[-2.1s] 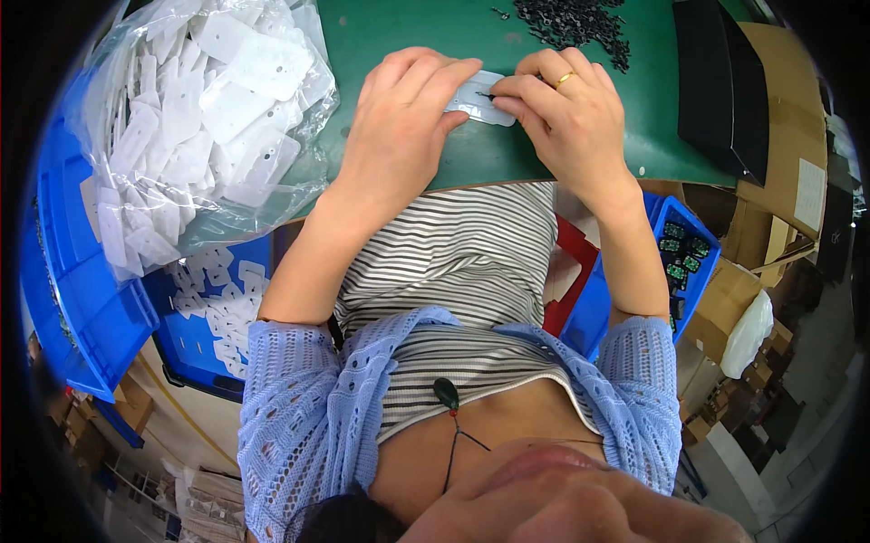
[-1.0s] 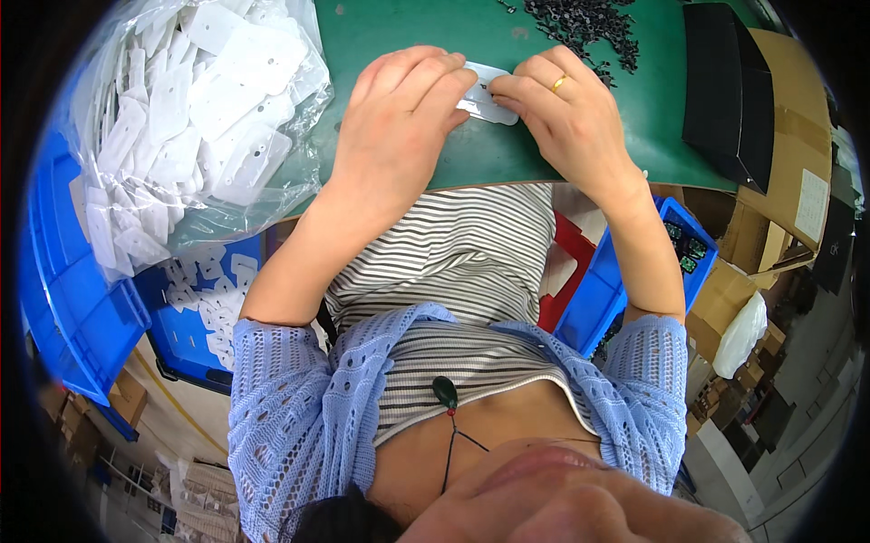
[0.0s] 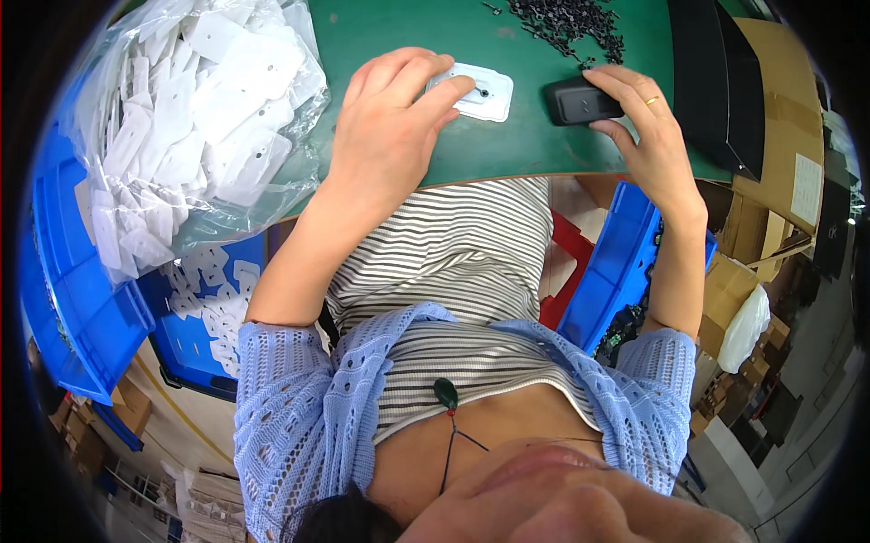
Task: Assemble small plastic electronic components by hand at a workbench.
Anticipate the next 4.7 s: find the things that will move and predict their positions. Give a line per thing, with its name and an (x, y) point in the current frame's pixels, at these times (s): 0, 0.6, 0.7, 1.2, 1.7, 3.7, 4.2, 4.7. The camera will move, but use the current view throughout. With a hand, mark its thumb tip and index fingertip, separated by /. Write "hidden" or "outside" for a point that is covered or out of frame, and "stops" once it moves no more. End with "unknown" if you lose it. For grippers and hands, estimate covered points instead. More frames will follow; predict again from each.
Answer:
white plastic cover: (473, 91) hidden hidden hidden (459, 31) hidden hidden hidden
black plastic housing with circuit board: (582, 100) (468, 85) (466, 86) (467, 82) hidden hidden hidden hidden
small black pin: (483, 92) hidden hidden hidden (489, 34) hidden hidden hidden
left hand: (446, 110)/(463, 77) (405, 85)/(447, 53) (404, 93)/(449, 62) (418, 110)/(456, 62) (461, 49)/(453, 45) (157, 48)/(133, 46) outside (438, 4)/outside
right hand: (607, 115)/(594, 75) (495, 108)/(492, 59) (492, 110)/(484, 60) (486, 103)/(474, 58) (526, 34)/(494, 5) (588, 32)/(588, 23) outside outside

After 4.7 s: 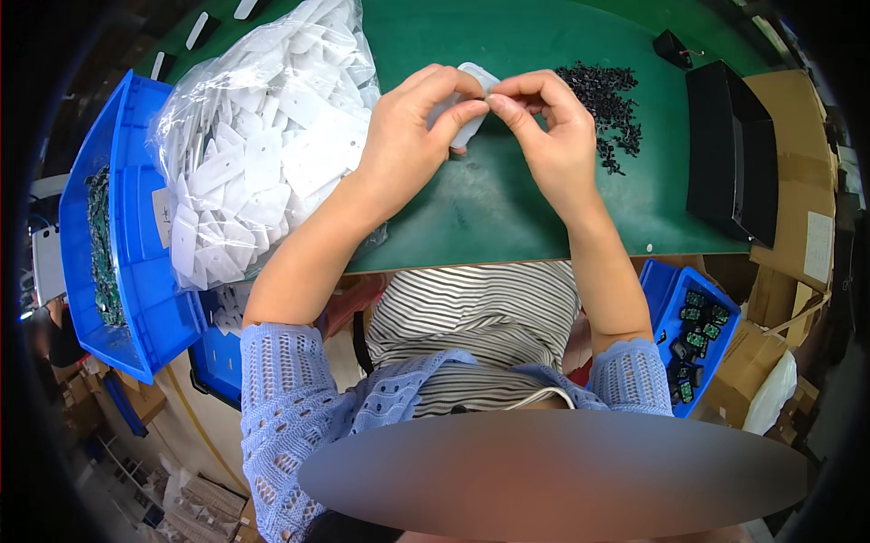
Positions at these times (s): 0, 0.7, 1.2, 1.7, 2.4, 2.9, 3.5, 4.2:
white plastic cover: (466, 103) (477, 73) (495, 94) (496, 110) (386, 89) (420, 94) (515, 186) hidden
small black pin: (487, 98) (487, 95) (488, 105) (443, 97) (394, 91) (444, 125) (515, 181) hidden
black plastic housing with circuit board: hidden hidden hidden hidden hidden (679, 306) (611, 204) (497, 179)
left hand: (482, 106)/(480, 90) (462, 91)/(464, 86) (479, 108)/(478, 100) (472, 114)/(469, 113) (400, 62)/(395, 60) (425, 124)/(423, 80) (478, 182)/(508, 142) (455, 173)/(496, 157)
right hand: (496, 100)/(502, 82) (502, 104)/(513, 101) (490, 107)/(504, 112) (488, 120)/(507, 100) (677, 309)/(685, 320) (680, 315)/(690, 301) (612, 222)/(625, 194) (515, 199)/(512, 170)

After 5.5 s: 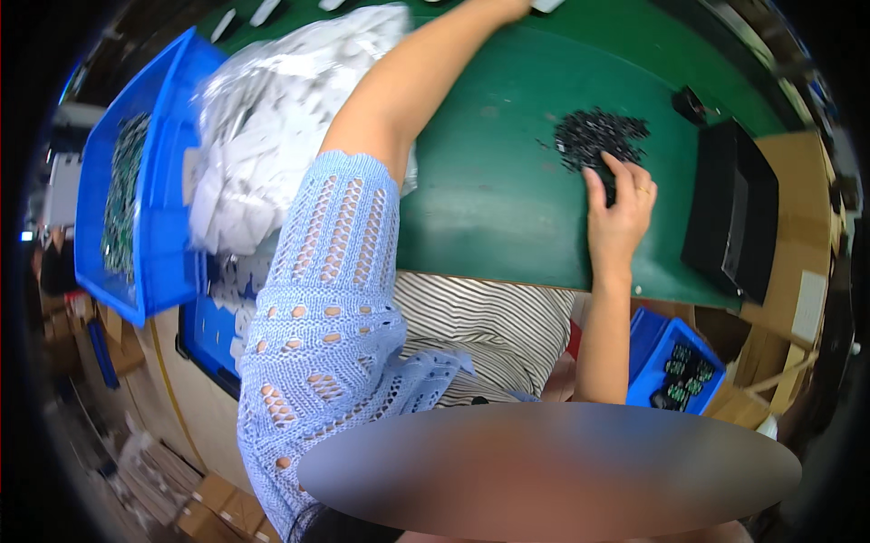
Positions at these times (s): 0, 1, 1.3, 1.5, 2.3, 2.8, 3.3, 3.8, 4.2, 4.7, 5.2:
white plastic cover: (546, 4) (527, 3) stops
white plastic cover: hidden hidden (315, 98) (378, 107) (519, 187) (535, 160) (536, 162) (534, 176) (447, 130) (404, 101) (391, 93)
small black pin: hidden hidden hidden (585, 142) (527, 163) (543, 167) (529, 169) (480, 144) (447, 130) (403, 99) hidden
left hand: outside (360, 98)/(354, 82) (312, 80)/(302, 85) (370, 96)/(360, 76) (520, 168)/(526, 160) (522, 162)/(522, 158) (525, 169)/(522, 165) (510, 174)/(515, 164) (456, 103)/(461, 100) (411, 80)/(406, 66) (407, 72)/(396, 62)
right hand: (598, 173)/(616, 158) (626, 172)/(629, 167) (622, 167)/(624, 160) (595, 155)/(594, 141) (544, 172)/(547, 164) (549, 178)/(558, 178) (533, 179)/(541, 178) (525, 184)/(545, 183) (659, 318)/(669, 315) (683, 378)/(684, 384) (646, 376)/(649, 374)

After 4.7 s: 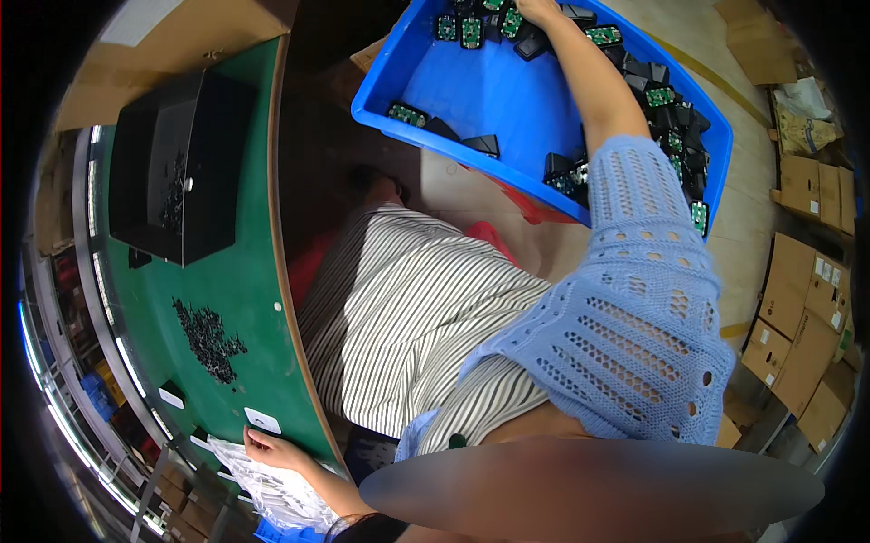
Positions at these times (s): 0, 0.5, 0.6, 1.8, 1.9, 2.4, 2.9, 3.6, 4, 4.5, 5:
white plastic cover: (262, 421) (260, 429) (257, 422) (260, 411) (260, 408) (257, 398) (279, 422) hidden hidden (261, 431) (206, 389)
small black pin: (261, 422) hidden hidden (260, 414) (259, 410) (270, 402) (285, 391) hidden hidden (254, 393) hidden
black plastic housing with circuit board: hidden hidden hidden (462, 91) (473, 86) (267, 275) (262, 321) (284, 404) (282, 396) hidden hidden
left hand: (248, 428)/(243, 424) (245, 430)/(243, 428) (243, 424)/(241, 423) (245, 421)/(244, 415) (245, 420)/(244, 414) (262, 388)/(235, 400) (299, 392)/(257, 396) (292, 414)/(271, 405) (299, 407)/(274, 400) (267, 404)/(267, 391) (207, 365)/(212, 354)
right hand: outside (500, 64)/(502, 54) (541, 33)/(555, 19) (466, 106)/(467, 79) (467, 102)/(467, 75) (288, 264)/(245, 267) (277, 324)/(253, 314) (291, 394)/(271, 403) (290, 388)/(270, 401) (243, 403)/(235, 389) (197, 369)/(182, 345)

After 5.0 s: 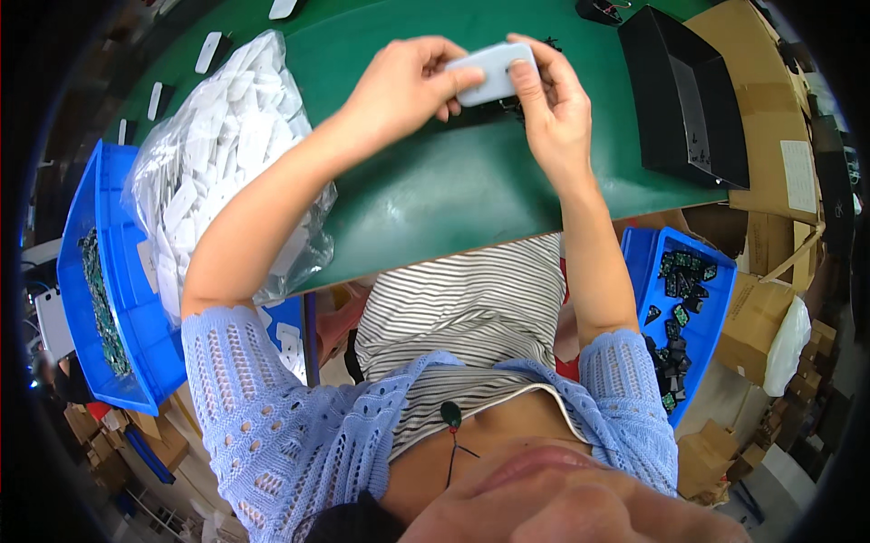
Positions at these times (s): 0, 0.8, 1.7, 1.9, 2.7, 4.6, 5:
white plastic cover: (489, 73) outside stops
white plastic cover: hidden hidden (187, 169) (317, 140) (422, 110) (419, 150) (322, 110)
small black pin: hidden hidden hidden hidden (431, 129) (383, 131) (325, 110)
black plastic housing with circuit board: hidden hidden hidden hidden hidden (674, 329) (635, 301)
left hand: (480, 67)/(469, 67) (404, 56)/(387, 49) (202, 173)/(179, 155) (305, 152)/(315, 110) (423, 134)/(424, 126) (379, 113)/(386, 105) (330, 86)/(313, 72)
right hand: (512, 65)/(521, 41) (537, 76)/(532, 64) (532, 64)/(523, 54) (506, 83)/(498, 58) (447, 133)/(454, 118) (491, 179)/(515, 156) (635, 291)/(639, 303)

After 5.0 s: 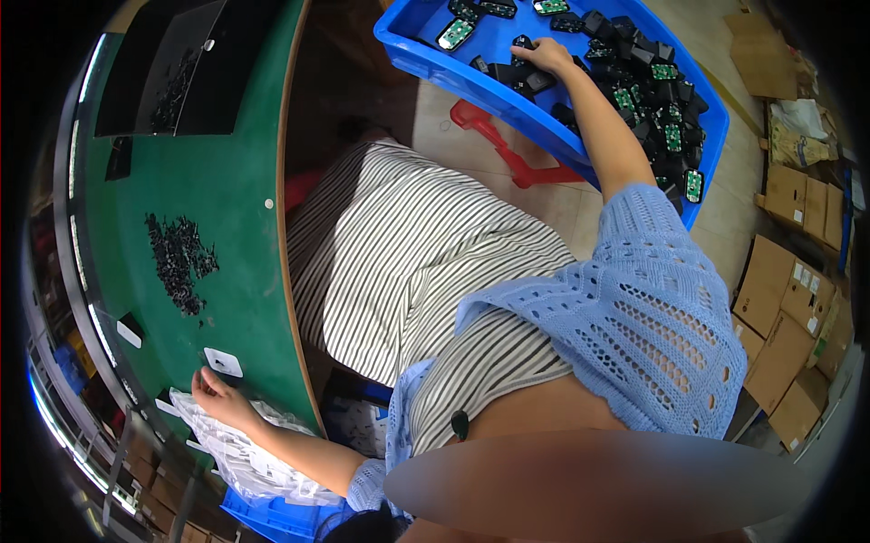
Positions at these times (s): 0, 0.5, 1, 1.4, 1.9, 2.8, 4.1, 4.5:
white plastic cover: (223, 361) (235, 322) (195, 302) (168, 287) (142, 271) (113, 312) hidden hidden
small black pin: (222, 364) (234, 319) hidden hidden hidden hidden hidden hidden
black plastic housing with circuit board: (522, 50) (345, 67) (226, 365) (229, 346) hidden hidden hidden hidden
left hand: (203, 365)/(197, 367) (249, 330)/(217, 329) (249, 339)/(221, 324) (260, 334)/(232, 318) (137, 273)/(143, 268) (246, 426)/(233, 419) (191, 359)/(179, 362) (194, 359)/(190, 360)
right hand: (507, 48)/(531, 44) (372, 56)/(344, 30) (245, 315)/(224, 318) (252, 306)/(234, 309) (174, 229)/(175, 225) (190, 222)/(186, 216) (176, 356)/(163, 348) (187, 353)/(184, 347)

